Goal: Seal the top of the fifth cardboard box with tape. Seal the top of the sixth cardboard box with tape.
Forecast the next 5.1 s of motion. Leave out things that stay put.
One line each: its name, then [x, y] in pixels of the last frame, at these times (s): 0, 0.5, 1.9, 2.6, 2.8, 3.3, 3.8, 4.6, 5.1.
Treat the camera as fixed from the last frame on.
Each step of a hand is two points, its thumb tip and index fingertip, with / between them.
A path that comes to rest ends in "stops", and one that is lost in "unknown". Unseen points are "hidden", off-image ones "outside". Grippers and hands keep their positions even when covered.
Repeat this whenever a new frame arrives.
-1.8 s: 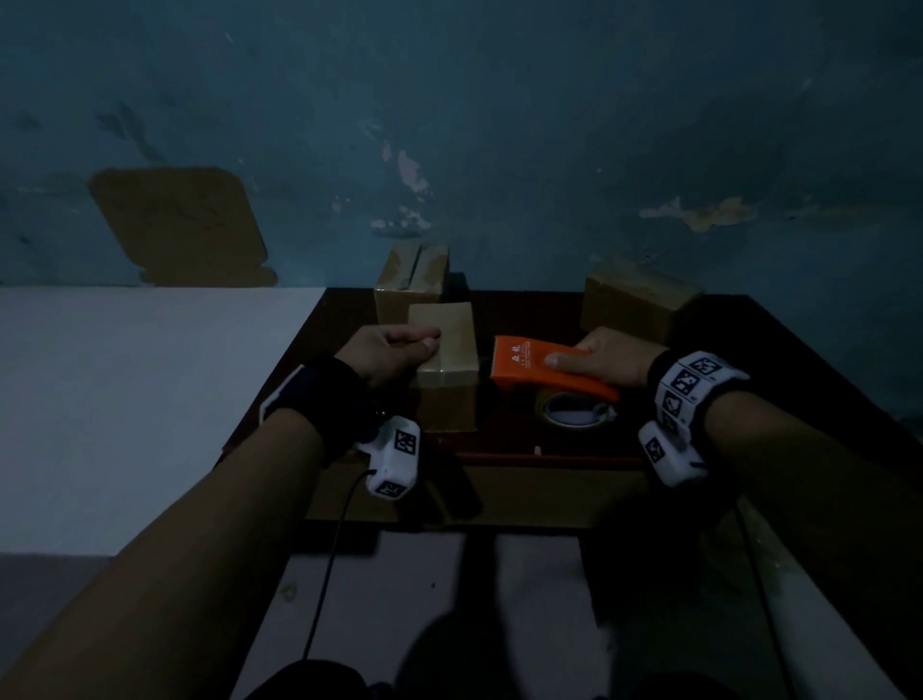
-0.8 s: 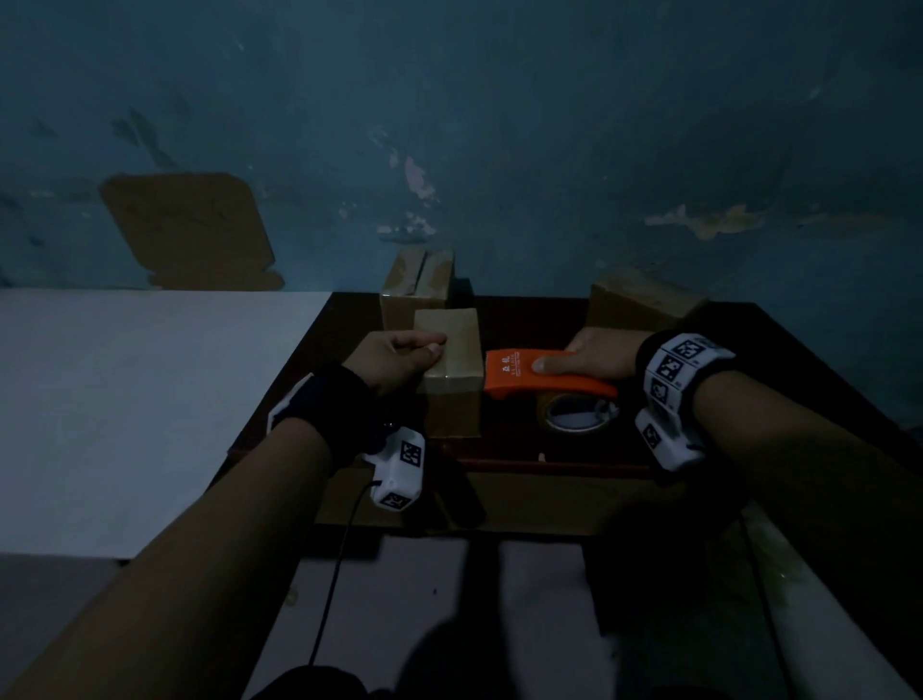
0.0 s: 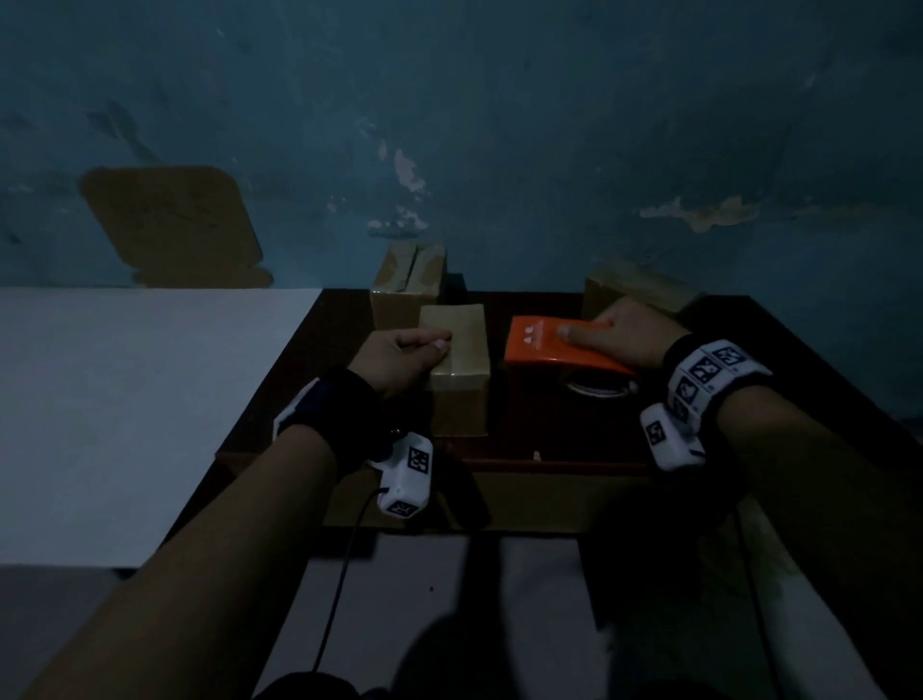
small cardboard box: [457, 368] [458, 370] [451, 365] [454, 363] [455, 362] [456, 363] [456, 363] [457, 362] [443, 342]
orange tape dispenser: [567, 354] [540, 380] [564, 382] stops
left hand: [444, 343]/[451, 332] [444, 338]/[454, 330] [425, 379]/[434, 363] [410, 351]/[437, 355] [436, 364]/[440, 359] [436, 374]/[437, 363] [425, 372]/[437, 357] [438, 373]/[437, 361] [457, 339]/[436, 330]
right hand: [556, 327]/[592, 358] [536, 396]/[548, 375] [477, 377]/[472, 363] [492, 349]/[480, 363] [468, 366]/[481, 366] [474, 364]/[482, 369] [482, 370]/[482, 366] [474, 367]/[483, 370] [455, 352]/[435, 363]

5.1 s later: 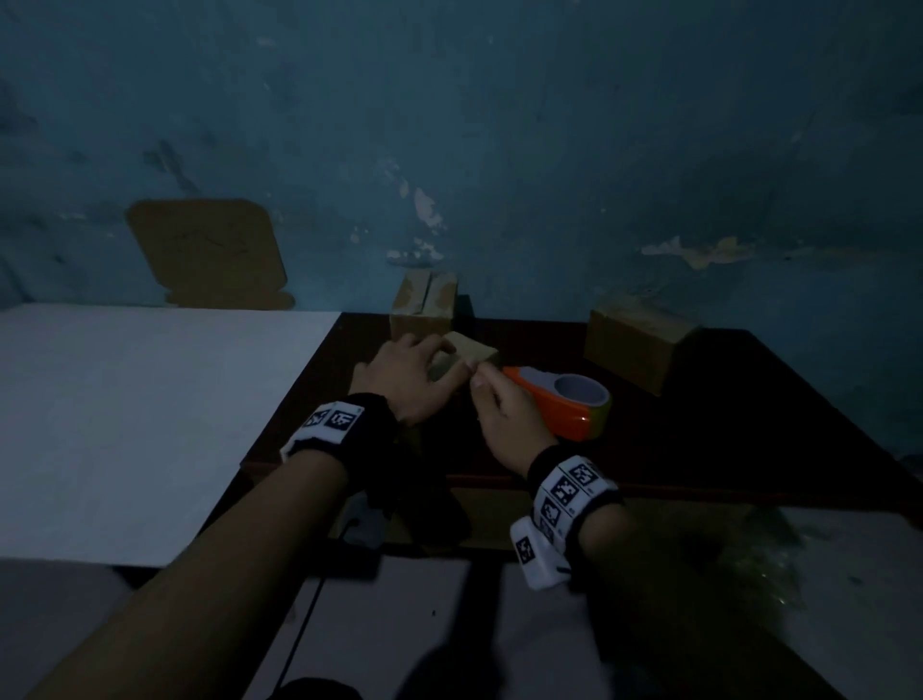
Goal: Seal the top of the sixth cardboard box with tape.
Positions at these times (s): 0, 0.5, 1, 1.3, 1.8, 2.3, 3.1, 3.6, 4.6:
small cardboard box: [459, 364] [464, 387] [452, 394] [443, 397] [434, 372] [438, 374] [464, 386] [474, 388] [464, 394]
orange tape dispenser: [562, 401] [562, 401] [562, 401] [562, 401] [562, 401] [562, 401] [529, 391] [541, 389] [518, 352]
left hand: [472, 362]/[452, 353] [433, 402]/[451, 369] [431, 424]/[450, 383] [445, 422]/[444, 368] [408, 364]/[404, 328] [414, 362]/[406, 310] [443, 414]/[452, 383] [449, 413]/[460, 383] [441, 316]/[461, 329]
right hand: [470, 373]/[452, 383] [544, 364]/[537, 364] [491, 402]/[491, 356] [471, 393]/[475, 369] [475, 352]/[475, 337] [479, 358]/[483, 341] [530, 379]/[525, 371] [544, 392]/[558, 375] [525, 349]/[533, 328]

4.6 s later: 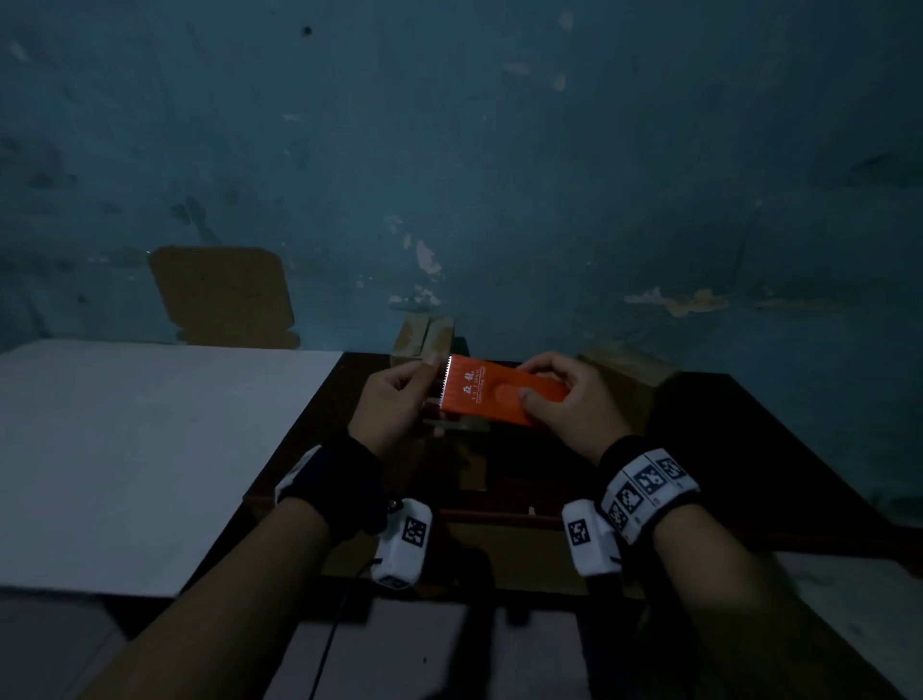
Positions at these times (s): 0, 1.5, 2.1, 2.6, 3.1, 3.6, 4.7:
small cardboard box: [461, 447] [461, 447] [461, 447] [461, 447] [461, 447] [461, 447] [457, 419]
orange tape dispenser: [502, 395] [507, 403] [542, 419] [560, 424] [558, 437] [539, 446] [543, 445]
left hand: [436, 361]/[454, 373] [433, 387]/[440, 397] [395, 403]/[401, 406] [397, 412]/[405, 413] [410, 425]/[417, 432] [422, 426]/[424, 448] [425, 414]/[442, 395]
right hand: [511, 391]/[519, 372] [508, 387]/[511, 381] [542, 396]/[543, 398] [560, 397]/[559, 404] [559, 409]/[559, 420] [536, 421]/[535, 428] [538, 421]/[540, 432]

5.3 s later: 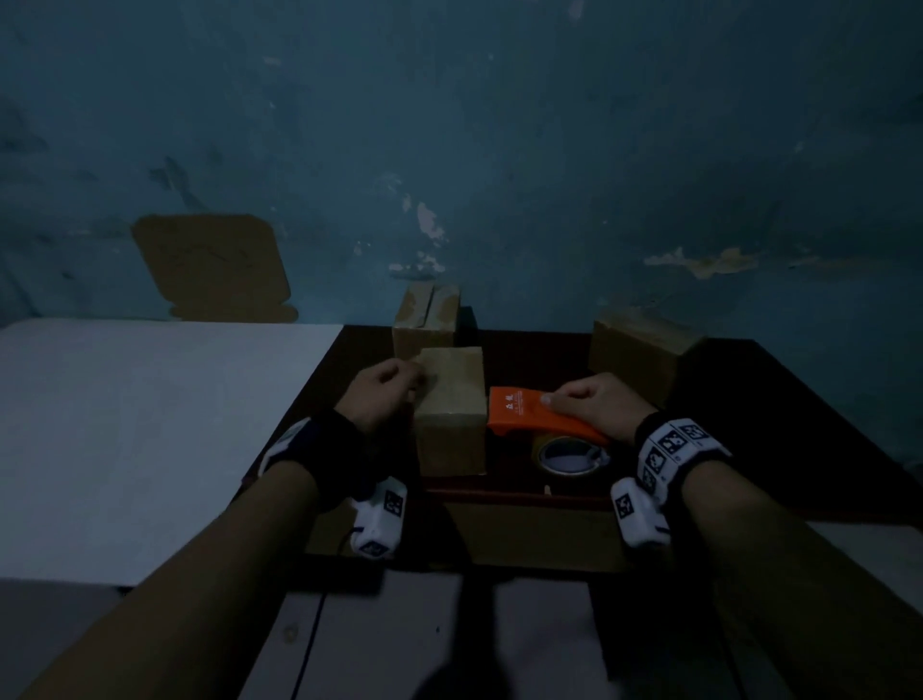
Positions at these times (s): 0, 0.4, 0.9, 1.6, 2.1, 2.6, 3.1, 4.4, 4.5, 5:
orange tape dispenser: [549, 424] [551, 427] [566, 425] [557, 435] [558, 432] [565, 434] [556, 428] [543, 398] [538, 395] [532, 414]
left hand: [426, 367]/[428, 381] [456, 389]/[447, 365] [453, 388]/[448, 366] [454, 387]/[449, 362] [455, 386]/[450, 362] [454, 388]/[451, 365] [455, 388]/[450, 365] [460, 383]/[451, 362] [458, 381]/[449, 360] [453, 365]/[430, 359]
right hand: [541, 395]/[540, 405] [533, 394]/[537, 405] [560, 404]/[563, 407] [530, 405]/[548, 419] [534, 408]/[551, 414] [539, 406]/[560, 417] [537, 407]/[553, 411] [545, 380]/[556, 375] [539, 383]/[549, 376] [531, 395]/[543, 382]

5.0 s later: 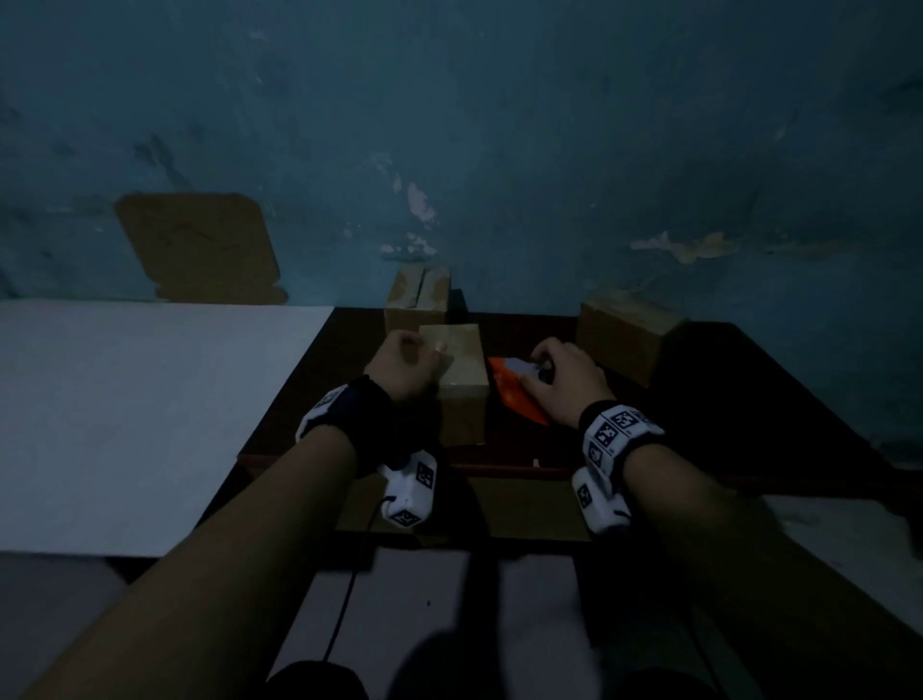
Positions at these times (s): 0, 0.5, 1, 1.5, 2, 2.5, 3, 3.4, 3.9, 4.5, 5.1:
orange tape dispenser: [522, 388] [557, 392] stops
left hand: [445, 342]/[422, 337] [396, 360]/[405, 361] [413, 388]/[421, 367] [425, 396]/[437, 372] [429, 399]/[432, 378] [433, 394]/[433, 378] [426, 401]/[432, 375] [434, 379]/[434, 379] [436, 393]/[436, 379] [436, 391]/[434, 378] [439, 385]/[437, 370]
right hand: [520, 372]/[532, 360] [488, 361]/[484, 370] [492, 393]/[488, 384] [481, 399]/[484, 373] [473, 395]/[483, 382] [469, 390]/[485, 383] [474, 395]/[485, 385] [470, 379]/[486, 381] [468, 388]/[485, 383] [477, 382]/[489, 386] [479, 373]/[487, 383]

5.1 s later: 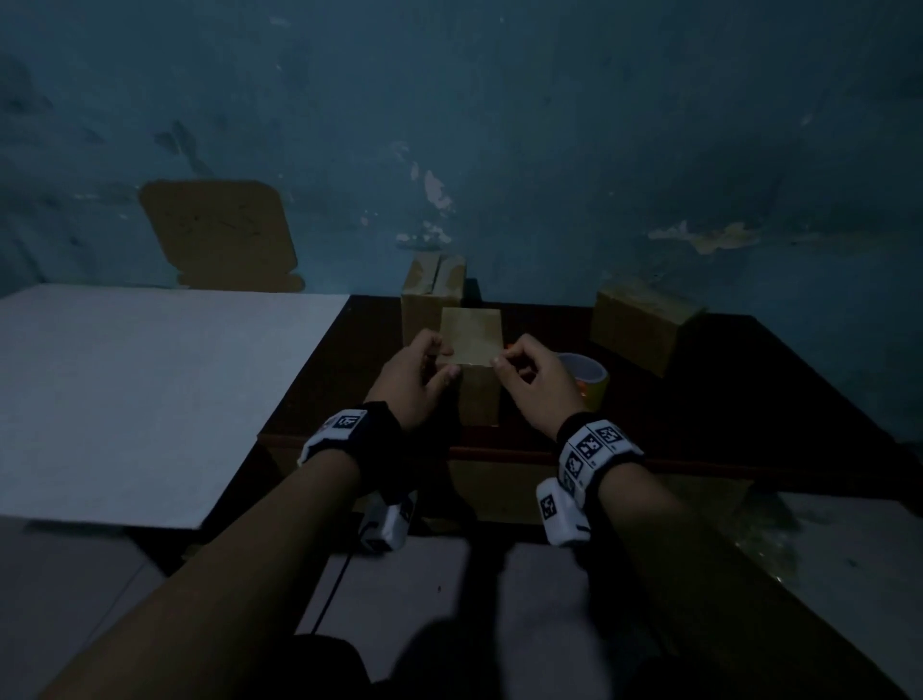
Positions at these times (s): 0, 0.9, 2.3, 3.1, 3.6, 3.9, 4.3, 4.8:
small cardboard box: [473, 364] [501, 350] [502, 341] [517, 334] [520, 334] [521, 336] [522, 334] [512, 335]
orange tape dispenser: [578, 378] [557, 361] [600, 365] [571, 358] [616, 381] [668, 394] [704, 391] [660, 388]
cardboard box with a taped top seam: [433, 293] [433, 293] [439, 294] [436, 309] [439, 319] stops
left hand: [456, 368]/[454, 353] [485, 361]/[484, 340] [455, 335]/[462, 303] [507, 342]/[512, 297] [521, 358]/[528, 333] [525, 355]/[526, 337] [526, 357]/[528, 336] [502, 343]/[516, 325]
right hand: [496, 357]/[504, 367] [567, 365]/[564, 349] [488, 360]/[499, 317] [570, 365]/[590, 342] [625, 392]/[637, 375] [686, 412]/[693, 383] [714, 386]/[733, 379] [642, 332]/[675, 300]

